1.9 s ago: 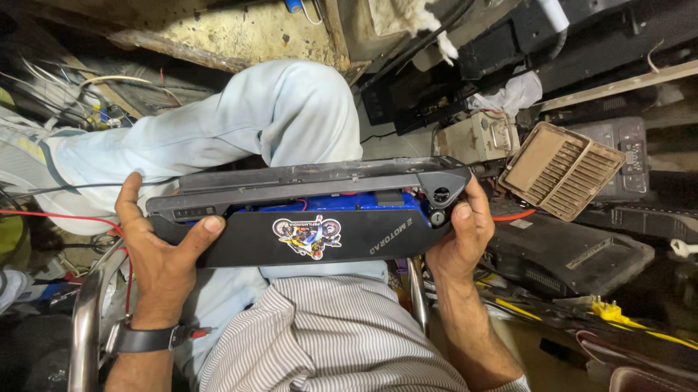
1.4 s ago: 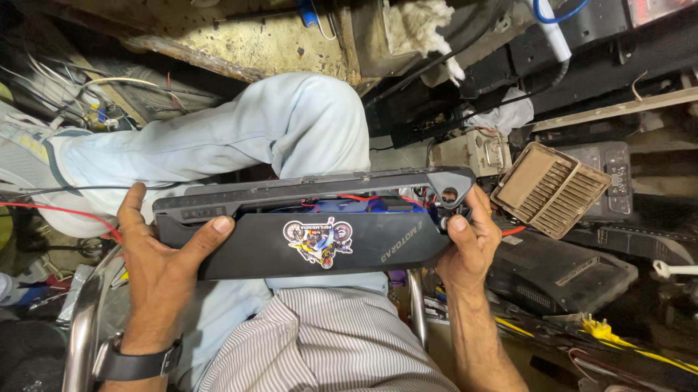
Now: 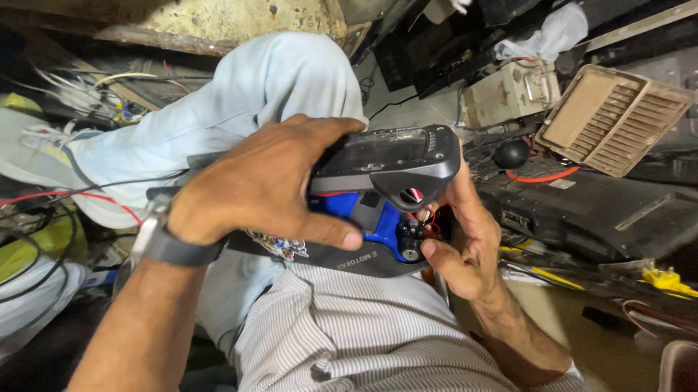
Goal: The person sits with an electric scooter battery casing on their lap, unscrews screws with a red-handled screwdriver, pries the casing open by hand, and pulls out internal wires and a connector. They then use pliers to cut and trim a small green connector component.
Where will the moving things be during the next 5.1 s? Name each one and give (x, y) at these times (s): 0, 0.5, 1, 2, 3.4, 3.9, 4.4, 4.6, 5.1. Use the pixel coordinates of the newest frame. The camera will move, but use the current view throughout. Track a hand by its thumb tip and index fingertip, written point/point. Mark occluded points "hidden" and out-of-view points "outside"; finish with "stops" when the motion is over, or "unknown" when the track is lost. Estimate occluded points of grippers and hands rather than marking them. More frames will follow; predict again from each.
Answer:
black scooter battery casing: (354, 201) (311, 218) (273, 239) (245, 230) (235, 225) (243, 221) (251, 218) (295, 191) (296, 146)
left hand: (345, 238)/(349, 121) (310, 256)/(339, 166) (261, 300)/(275, 218) (289, 271)/(294, 244) (294, 270)/(295, 267) (300, 260)/(296, 256) (264, 267)/(244, 168) (267, 256)/(256, 131) (281, 174)/(286, 58)
right hand: (427, 246)/(453, 152) (370, 293)/(395, 203) (358, 270)/(358, 211) (372, 249)/(394, 195) (384, 233)/(414, 202) (382, 249)/(398, 173) (357, 241)/(355, 160) (387, 241)/(398, 129) (405, 158)/(402, 40)

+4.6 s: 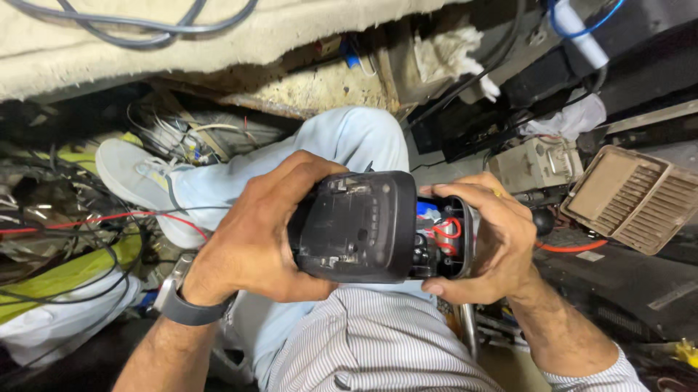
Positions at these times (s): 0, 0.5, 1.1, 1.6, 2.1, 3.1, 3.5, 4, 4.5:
black scooter battery casing: (360, 226) (361, 193) (349, 188) (351, 182) (353, 187) (347, 224) (348, 228) (355, 229) (372, 248)
left hand: (335, 274)/(341, 179) (350, 213)/(361, 131) (340, 199)/(347, 113) (325, 205)/(327, 101) (339, 217)/(325, 93) (367, 271)/(334, 120) (370, 274)/(334, 125) (356, 271)/(331, 128) (359, 284)/(338, 145)
right hand: (426, 276)/(442, 187) (446, 209)/(446, 124) (441, 131)/(420, 111) (407, 111)/(410, 125) (431, 137)/(411, 111) (472, 194)/(475, 178) (498, 211)/(470, 175) (477, 198)/(498, 168) (480, 237)/(470, 199)

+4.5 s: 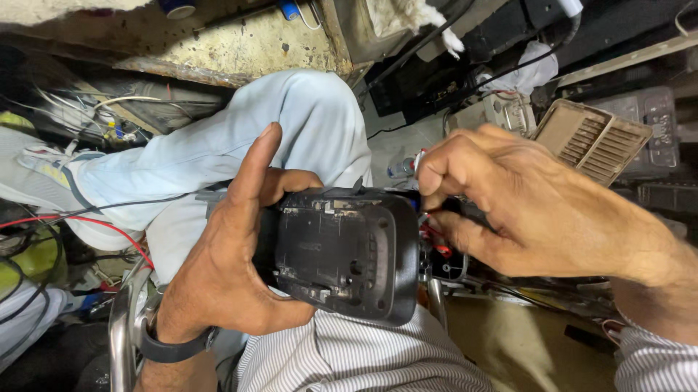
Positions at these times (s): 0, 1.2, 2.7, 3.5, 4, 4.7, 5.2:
black scooter battery casing: (327, 250) (333, 259) (311, 254) (239, 147) (233, 151) (237, 170) (225, 169)
left hand: (317, 289)/(269, 125) (331, 310)/(314, 153) (347, 300)/(350, 273) (352, 190)/(308, 128) (349, 194)/(323, 129) (372, 205)/(350, 152) (352, 168)/(334, 132)
right hand: (450, 221)/(439, 179) (441, 205)/(467, 172) (420, 303)/(421, 240) (397, 3)/outside (406, 48)/(392, 33) (384, 96)/(376, 85) (384, 71)/(375, 67)

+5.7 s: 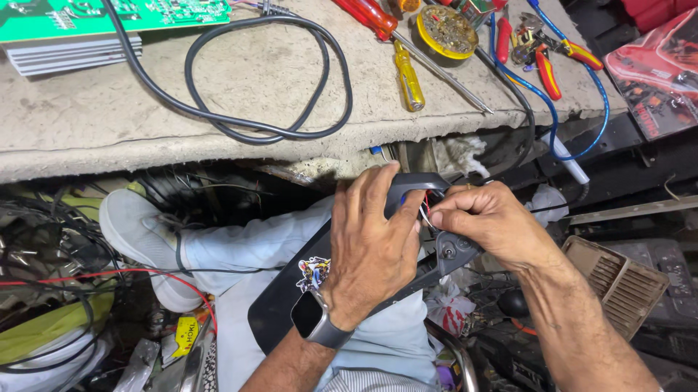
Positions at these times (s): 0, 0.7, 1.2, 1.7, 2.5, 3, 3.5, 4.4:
black scooter battery casing: (349, 267) (395, 281) (395, 281) (398, 278) (399, 287) (396, 299) (395, 287) (387, 324)
left hand: (416, 230)/(416, 193) (416, 237)/(432, 204) (411, 237)/(427, 199) (403, 233)/(415, 212) (418, 263)/(426, 231) (436, 281)/(448, 260) (438, 273)/(446, 241) (486, 365)/(493, 363)
right hand: (437, 221)/(429, 220) (458, 210)/(440, 201) (438, 234)/(413, 222) (438, 217)/(420, 213) (433, 218)/(430, 227) (451, 244)/(454, 248) (455, 246)/(460, 258) (502, 332)/(507, 325)

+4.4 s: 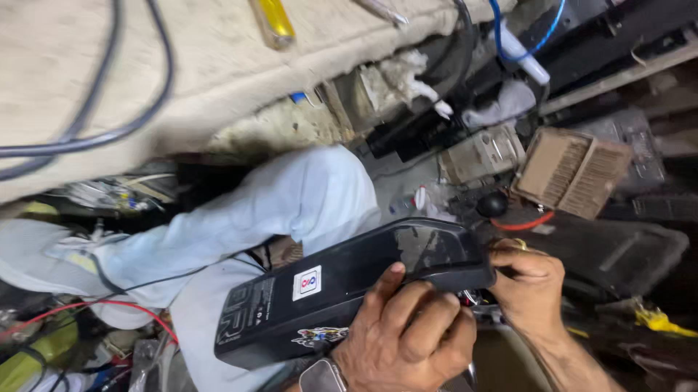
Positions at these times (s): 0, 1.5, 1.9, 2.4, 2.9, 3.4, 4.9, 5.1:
black scooter battery casing: (349, 292) (327, 270) (336, 270) (353, 270) (343, 261) (357, 269) (331, 255) (347, 265)
small green and white wired connector: hidden (351, 176) (357, 188) (364, 199) (380, 200) (379, 215) (327, 201) (351, 216)
left hand: (452, 318)/(458, 316) (345, 202)/(322, 184) (330, 209)/(321, 207) (340, 215)/(338, 213) (363, 182)/(369, 157) (364, 212)/(349, 210) (279, 251)/(308, 226) (307, 260)/(327, 233)
right hand: (472, 263)/(476, 255) (382, 191)/(366, 197) (383, 190)/(398, 184) (395, 214)/(393, 202) (404, 224)/(398, 216) (391, 226)/(390, 232) (361, 185)/(352, 144) (375, 194)/(377, 181)

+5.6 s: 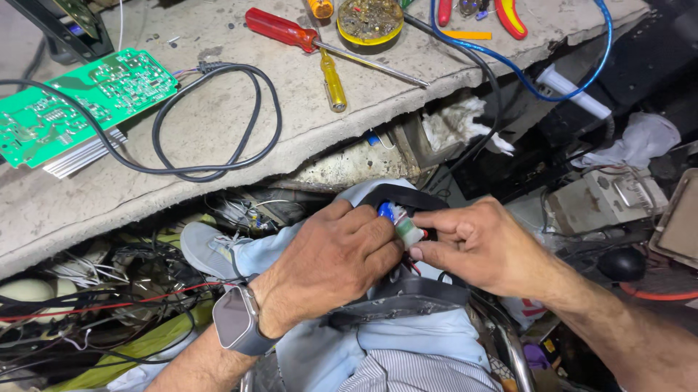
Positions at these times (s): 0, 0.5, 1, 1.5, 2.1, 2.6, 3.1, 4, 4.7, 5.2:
black scooter battery casing: (395, 272) (394, 261) (384, 263) (395, 270) (387, 273) (370, 266) (370, 266) (370, 272) (371, 272) (372, 250)
small green and white wired connector: (408, 231) (458, 217) (485, 214) (494, 222) (457, 208) (423, 194) (416, 190) (433, 194) (450, 199) (423, 177)
left hand: (379, 262)/(390, 243) (394, 231)/(421, 210) (458, 227)/(474, 205) (472, 239)/(480, 219) (447, 213)/(457, 211) (413, 182)/(418, 185) (407, 180)/(410, 183) (429, 183)/(422, 184) (425, 204)/(431, 194) (419, 206)/(428, 186)
right hand: (422, 250)/(413, 228) (462, 221)/(462, 207) (505, 212)/(493, 204) (505, 222)/(502, 206) (469, 201)/(468, 199) (440, 177)/(438, 181) (433, 169)/(428, 179) (452, 190)/(446, 188) (463, 194)/(457, 193) (442, 168)/(436, 176)

